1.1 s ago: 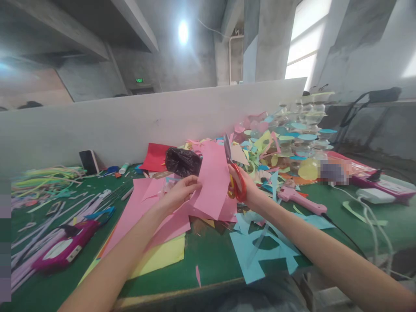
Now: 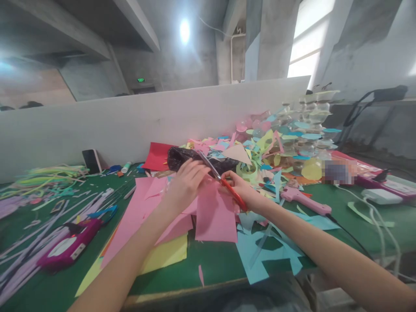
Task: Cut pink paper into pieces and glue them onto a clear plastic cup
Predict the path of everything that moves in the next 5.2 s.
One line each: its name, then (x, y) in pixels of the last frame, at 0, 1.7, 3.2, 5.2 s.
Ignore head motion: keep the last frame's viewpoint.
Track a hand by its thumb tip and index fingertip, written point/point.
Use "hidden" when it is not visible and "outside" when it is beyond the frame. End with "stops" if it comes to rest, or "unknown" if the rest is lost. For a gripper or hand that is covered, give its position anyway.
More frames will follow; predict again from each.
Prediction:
folded pink paper: hidden (186, 156) (201, 158) (220, 160)
left hand: (208, 181)/(211, 171) (180, 158)/(173, 166) (198, 171)/(194, 175) (212, 181)/(210, 186)
right hand: (215, 191)/(224, 181) (221, 178)/(229, 188) (214, 189)/(225, 188) unknown

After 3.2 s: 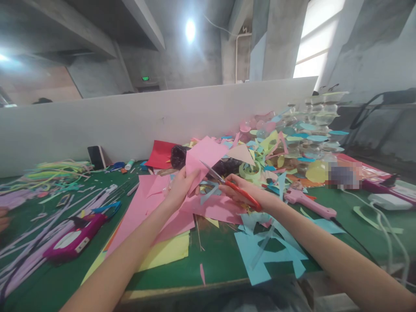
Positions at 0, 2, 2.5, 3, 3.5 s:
folded pink paper: (205, 157) (224, 159) (210, 175) (209, 179) (213, 180)
left hand: (202, 169)/(197, 174) (215, 180)/(213, 185) (218, 186)/(214, 182) (217, 184)/(212, 187) (219, 193)/(215, 184)

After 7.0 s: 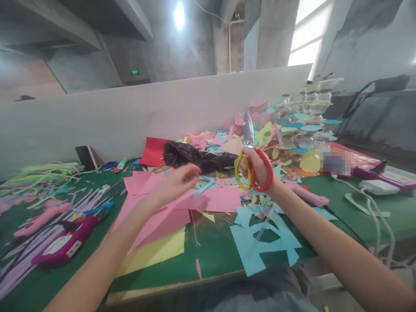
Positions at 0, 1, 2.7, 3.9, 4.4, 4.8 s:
red and yellow scissors: (251, 156) (243, 161) (228, 200) stops
pink paper strip: (211, 199) (196, 172) (186, 165) (187, 167) (192, 163) (196, 161)
left hand: (196, 178)/(198, 173) (191, 162)/(187, 165) (186, 168)/(184, 165) unknown
right hand: (242, 150)/(248, 160) (236, 155)/(242, 163) (215, 178)/(213, 182) (212, 181)/(211, 189) (213, 182)/(215, 175) (213, 175)/(216, 179)

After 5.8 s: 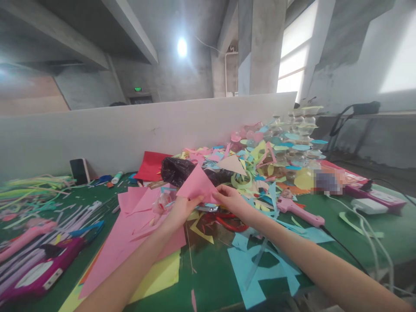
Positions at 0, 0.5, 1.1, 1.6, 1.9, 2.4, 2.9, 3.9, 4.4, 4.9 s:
red and yellow scissors: (226, 221) (226, 221) (226, 221) (226, 221) (226, 221) (226, 221) (226, 221) (221, 209) (219, 200) (219, 199)
pink paper strip: (198, 185) (203, 189) (199, 183) (202, 181) (200, 182) (193, 173) (197, 184) (193, 176) (186, 160) hidden
left hand: (206, 196)/(202, 202) (205, 195)/(204, 204) (202, 190)/(201, 193) (208, 193)/(209, 196) (205, 190)/(204, 196) (195, 184)/(193, 185) (201, 186)/(198, 190) (193, 185)/(190, 188) (182, 176)/(182, 178) unknown
right hand: (211, 193)/(215, 197) (213, 189)/(218, 193) (207, 195)/(208, 196) (208, 193)/(206, 198) (213, 187)/(214, 196) (217, 181)/(210, 194) (207, 206)/(210, 213) (223, 213)/(226, 207) (222, 207)/(228, 198) (213, 206)/(222, 204)

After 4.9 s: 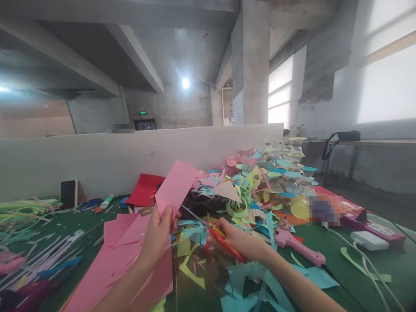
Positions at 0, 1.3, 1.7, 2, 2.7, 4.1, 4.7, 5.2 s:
red and yellow scissors: (213, 232) (214, 233) (214, 232) (214, 235) (216, 235) (223, 253) stops
pink paper strip: hidden (186, 194) (186, 195) (188, 198) (194, 205) (194, 225) (191, 219) (207, 234)
right hand: (207, 240)/(218, 237) (207, 242)/(214, 240) (207, 241)/(214, 240) (206, 243)/(216, 240) (205, 241)/(217, 242) (222, 228)/(222, 213) (228, 222)/(228, 213) (232, 221)/(233, 213)

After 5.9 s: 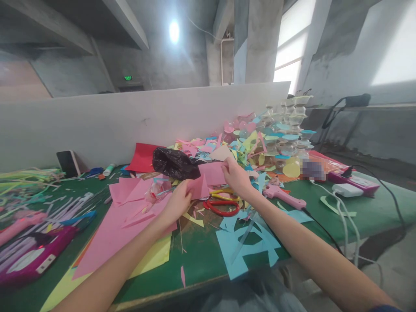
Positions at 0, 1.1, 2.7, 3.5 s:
pink paper strip: (198, 188) (186, 180) (169, 162) (137, 184)
left hand: (191, 190)/(198, 181) (188, 185)/(188, 186) (174, 168)/(165, 155) (135, 184)/(135, 181)

